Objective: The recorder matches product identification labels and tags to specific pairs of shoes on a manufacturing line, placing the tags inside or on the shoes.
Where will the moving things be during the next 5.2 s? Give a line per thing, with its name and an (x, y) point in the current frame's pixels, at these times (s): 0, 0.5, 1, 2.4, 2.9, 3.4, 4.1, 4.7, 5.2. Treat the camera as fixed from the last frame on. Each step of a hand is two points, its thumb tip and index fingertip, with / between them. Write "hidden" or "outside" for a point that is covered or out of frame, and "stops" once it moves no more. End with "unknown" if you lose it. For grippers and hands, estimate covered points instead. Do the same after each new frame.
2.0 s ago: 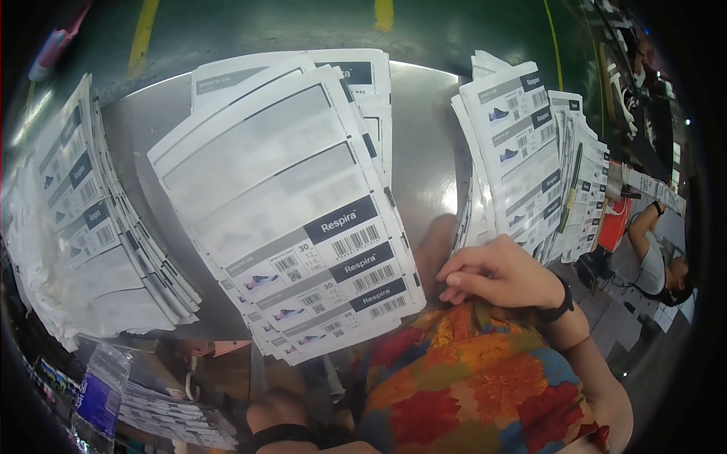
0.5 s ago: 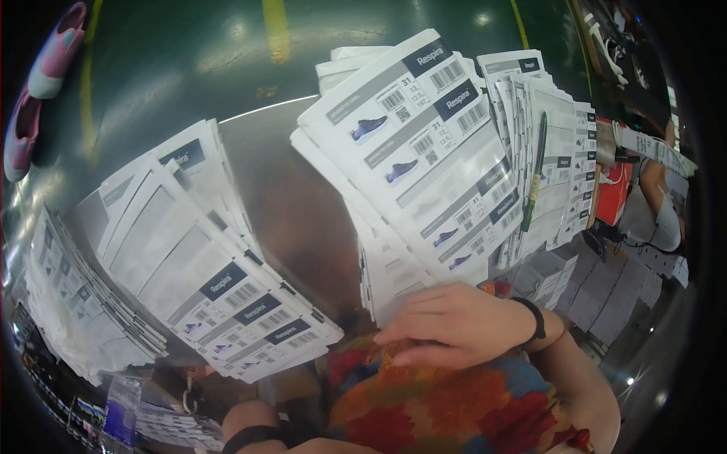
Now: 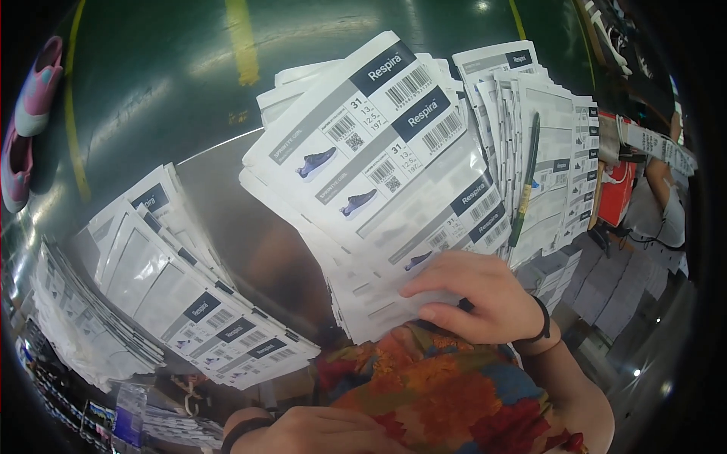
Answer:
right hand: (412, 338)/(399, 313) (409, 326)/(397, 303) (411, 317)/(401, 294) (415, 306)/(407, 283) unknown

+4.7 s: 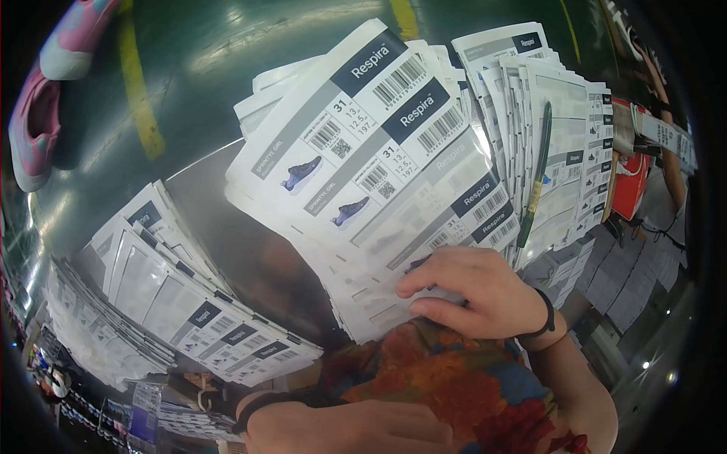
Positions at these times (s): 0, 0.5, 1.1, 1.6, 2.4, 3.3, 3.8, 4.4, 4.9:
pink sneaker: (77, 36) (77, 36) (77, 36) (77, 36) (77, 36) (77, 36) hidden outside (472, 218)
pink sneaker: (34, 128) (34, 128) (34, 128) (34, 128) (34, 128) (34, 128) (34, 128) hidden (294, 335)

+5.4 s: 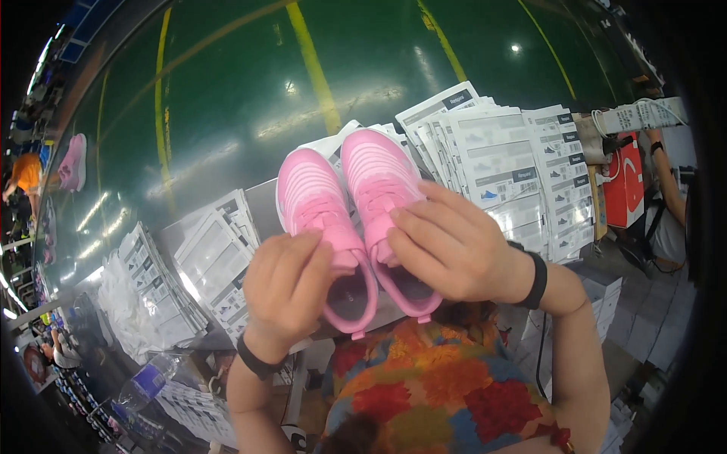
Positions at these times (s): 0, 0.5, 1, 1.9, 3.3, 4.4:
pink sneaker: (389, 216) (394, 213) (318, 169) (265, 62) (145, 366) (145, 366)
pink sneaker: (325, 233) (320, 253) (289, 239) (213, 75) (307, 54) (307, 54)
stack of shoe label sheets: (199, 409) (199, 409) (199, 409) (199, 409) (193, 423) (184, 423)
left hand: (339, 262)/(318, 240) (296, 182)/(291, 184) (281, 261)/(248, 250) (227, 89)/(208, 85) (225, 432)/(221, 430) (237, 413)/(220, 417)
right hand: (405, 246)/(399, 227) (339, 152)/(355, 157) (370, 228)/(372, 199) (286, 23)/(285, 29) (226, 408)/(212, 397) (223, 434)/(221, 411)

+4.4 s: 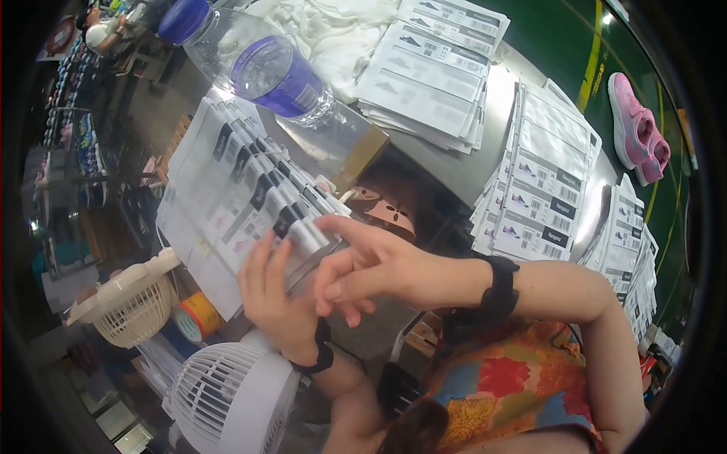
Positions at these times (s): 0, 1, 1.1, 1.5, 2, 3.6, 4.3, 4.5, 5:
stack of shoe label sheets: (244, 199) (253, 209) (249, 206) (235, 207) (228, 199) (251, 207) stops
size 33 pink-shoe label sheets: hidden hidden hidden hidden (373, 231) (442, 235) (500, 217) (509, 207) (264, 209)
single pink-shoe barcode label: hidden hidden hidden hidden hidden hidden (640, 326) (659, 326) hidden
left hand: (316, 262)/(284, 244) (201, 282)/(193, 281) (193, 279)/(187, 279) (161, 262)/(164, 261) (207, 233)/(204, 235) (441, 288)/(417, 246) (454, 278)/(410, 209) (472, 280)/(413, 210) (252, 253)/(224, 238)
right hand: (329, 289)/(309, 240) (328, 272)/(336, 239) (317, 276)/(330, 250) (299, 250)/(319, 226) (444, 230)/(442, 229) (531, 380)/(545, 371) (580, 280)/(604, 250) (584, 268)/(613, 244) (651, 296)/(662, 284)

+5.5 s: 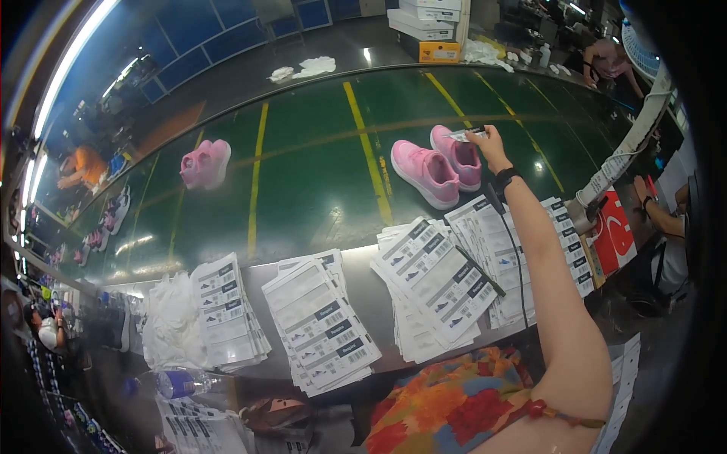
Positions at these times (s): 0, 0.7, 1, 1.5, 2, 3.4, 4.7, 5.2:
dark green pen: hidden (462, 257) (474, 246) (613, 215) (609, 213) hidden hidden hidden
single pink-shoe barcode label: (468, 135) (487, 132) stops
left hand: (212, 448)/(208, 447) (402, 350)/(398, 323) (455, 324)/(454, 301) (435, 320)/(435, 302) (407, 328)/(404, 311) (420, 303)/(386, 266) (403, 306)/(374, 280) (407, 312)/(375, 283)
right hand: (464, 130)/(473, 126) (471, 270)/(474, 263) (482, 264)/(486, 262) (610, 214)/(612, 212) (595, 210)/(595, 210) (489, 222)/(486, 185) (459, 315)/(468, 277) (457, 314)/(468, 280)

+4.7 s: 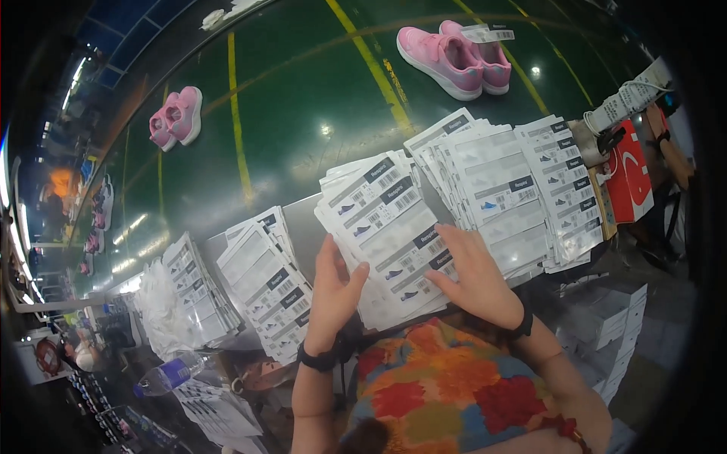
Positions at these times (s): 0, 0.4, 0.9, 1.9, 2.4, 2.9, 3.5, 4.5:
stack of size 31 purple-shoe label sheets: (389, 238) (386, 233) (333, 307) (329, 314) (336, 353) (294, 292) (344, 218) (389, 260)
left hand: (364, 266)/(331, 234) (368, 274)/(330, 240) (286, 284)/(296, 243) (279, 292)/(293, 262) (282, 345)/(300, 324) (261, 308)/(252, 271) (333, 239)/(314, 214) (361, 282)/(322, 245)
right hand: (432, 277)/(441, 229) (430, 274)/(440, 233) (414, 358)/(404, 331) (419, 349)/(414, 332) (416, 285)/(416, 269) (408, 255)/(401, 243) (425, 315)/(424, 302) (376, 229)/(366, 189)

